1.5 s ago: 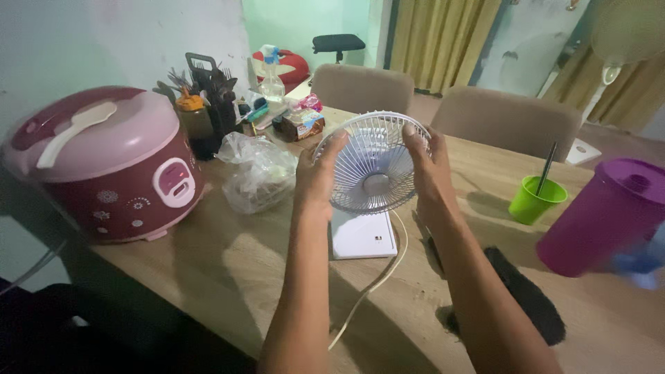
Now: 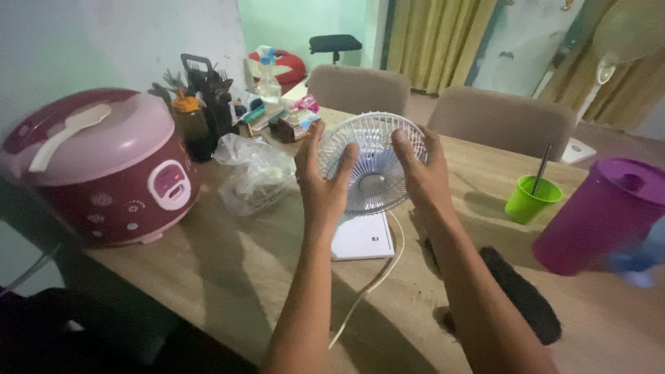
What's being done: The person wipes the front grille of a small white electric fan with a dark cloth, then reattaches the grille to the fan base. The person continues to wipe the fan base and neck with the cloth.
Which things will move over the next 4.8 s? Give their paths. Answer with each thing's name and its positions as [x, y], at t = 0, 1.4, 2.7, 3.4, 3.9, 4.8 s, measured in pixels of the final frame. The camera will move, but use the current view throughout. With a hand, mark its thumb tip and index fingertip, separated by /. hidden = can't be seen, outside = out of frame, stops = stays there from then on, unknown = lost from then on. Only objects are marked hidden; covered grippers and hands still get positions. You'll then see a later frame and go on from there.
left hand: [352, 148]/[320, 125] [378, 146]/[355, 119] [357, 169]/[320, 133] [342, 185]/[315, 150] [343, 193]/[324, 164] [347, 204]/[334, 184]
right hand: [398, 138]/[414, 131] [384, 148]/[396, 116] [402, 167]/[426, 136] [400, 183]/[423, 152] [398, 192]/[404, 173] [386, 199]/[396, 185]

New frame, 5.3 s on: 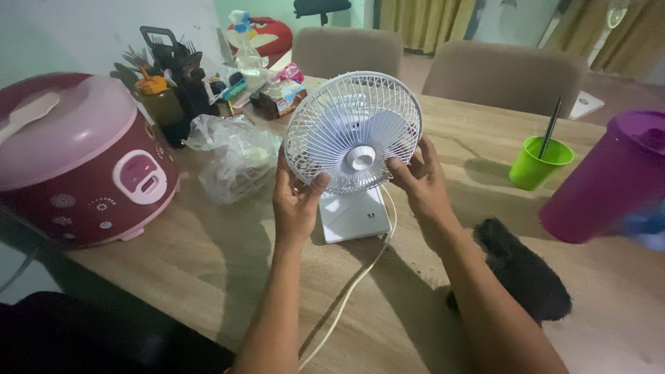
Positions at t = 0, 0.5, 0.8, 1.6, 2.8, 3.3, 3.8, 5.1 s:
left hand: [325, 176]/[293, 139] [325, 176]/[288, 140] [322, 176]/[297, 144] [366, 186]/[327, 174] [337, 170]/[304, 141] [343, 176]/[303, 153] [357, 183]/[308, 171] [346, 197]/[326, 188]
right hand: [391, 158]/[409, 129] [390, 156]/[414, 129] [395, 152]/[426, 128] [378, 163]/[392, 134] [383, 174]/[400, 133] [382, 173]/[402, 134] [383, 169]/[393, 144] [391, 194]/[412, 175]

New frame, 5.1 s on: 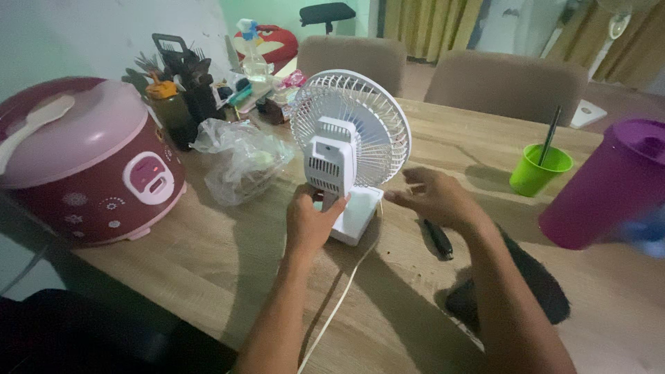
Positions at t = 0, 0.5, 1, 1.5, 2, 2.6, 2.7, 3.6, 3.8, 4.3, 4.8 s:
dark cloth: [532, 286] [486, 296] [502, 296] [322, 263] [308, 227] [318, 208] [318, 211] [314, 225] [317, 243] [324, 242] [314, 245]
left hand: [345, 200]/[325, 191] [347, 200]/[336, 193] [349, 201]/[339, 195] [325, 207]/[338, 203] [291, 180]/[278, 175] [305, 176]/[309, 166] [313, 180]/[316, 171] [307, 182]/[303, 177] [328, 197]/[328, 190] [324, 223]/[322, 214] [327, 198]/[325, 189]
right hand: [389, 197]/[410, 179] [472, 238]/[479, 228] [471, 235]/[468, 226] [353, 176]/[364, 168] [343, 206]/[357, 198] [343, 204]/[357, 192] [342, 205]/[355, 190] [343, 210]/[352, 193] stops

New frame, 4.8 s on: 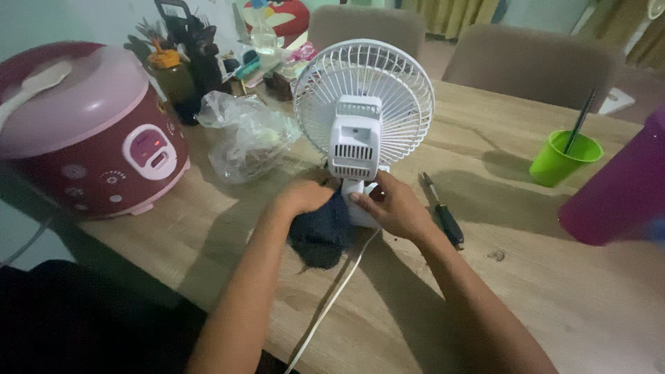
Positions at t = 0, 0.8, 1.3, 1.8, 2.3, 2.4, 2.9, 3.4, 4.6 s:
dark cloth: [321, 231] [334, 234] [345, 242] [375, 255] [381, 235] [377, 231] [375, 232] [379, 236] [392, 241]
left hand: [337, 182]/[335, 172] [338, 203]/[331, 195] [346, 243]/[343, 231] [341, 199]/[348, 191] [349, 203]/[335, 185] [355, 203]/[341, 185] [364, 189]/[352, 189] stops
right hand: [354, 198]/[362, 178] [354, 199]/[362, 181] [363, 194]/[373, 187] [401, 187]/[403, 196] [413, 183]/[414, 185] [405, 179]/[408, 177] [378, 187]/[380, 178] [365, 186]/[356, 178] [377, 186]/[373, 174]

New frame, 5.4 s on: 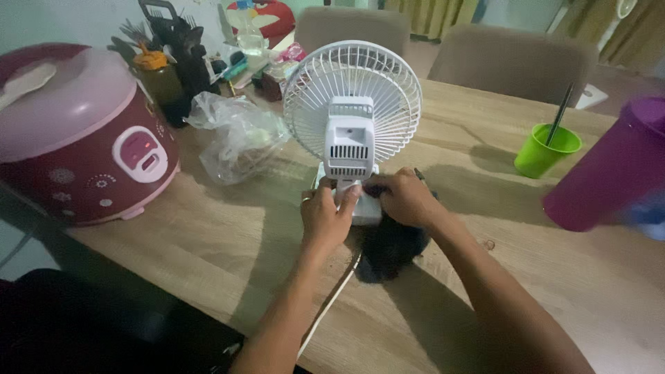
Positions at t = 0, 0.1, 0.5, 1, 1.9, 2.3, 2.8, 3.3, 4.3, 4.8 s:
dark cloth: [392, 241] [391, 242] [394, 235] [392, 236] [400, 254] [391, 249] [389, 254] [390, 250] [391, 255] [391, 248]
right hand: [388, 197]/[368, 183] [396, 209]/[370, 195] [384, 186]/[368, 171] [369, 179]/[364, 163] [398, 197]/[393, 179] [374, 171]/[375, 166] [376, 176]/[379, 175] [376, 169]/[375, 166] [390, 232]/[370, 223] [374, 174]/[370, 159]

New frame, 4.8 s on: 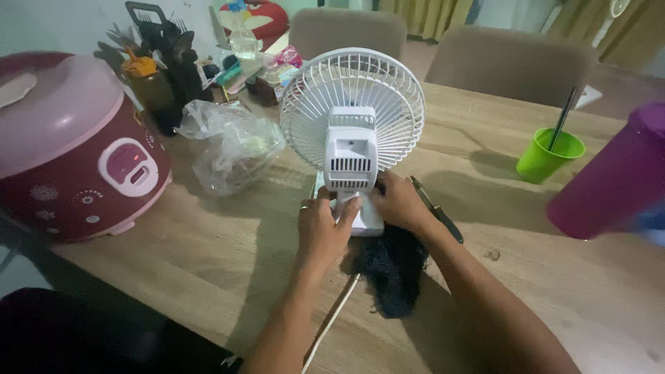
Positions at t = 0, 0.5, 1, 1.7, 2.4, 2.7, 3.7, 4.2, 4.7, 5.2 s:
dark cloth: [392, 265] [391, 270] [394, 270] [400, 251] [392, 266] [388, 266] [383, 265] [382, 266] [400, 262] [400, 268]
left hand: [360, 202]/[341, 195] [359, 202]/[341, 192] [357, 201]/[339, 190] [336, 200]/[337, 193] [340, 197]/[336, 196] [340, 197]/[337, 195] [342, 210]/[330, 203] [344, 205]/[332, 199] [357, 220]/[326, 189] [343, 209]/[332, 209]
right hand: [373, 186]/[369, 171] [395, 237]/[372, 221] [386, 238]/[367, 223] [388, 199]/[390, 189] [369, 224]/[373, 189] [382, 240]/[371, 218] [359, 219]/[370, 206] [357, 211]/[368, 194] [392, 214]/[397, 206] [372, 228]/[368, 213]

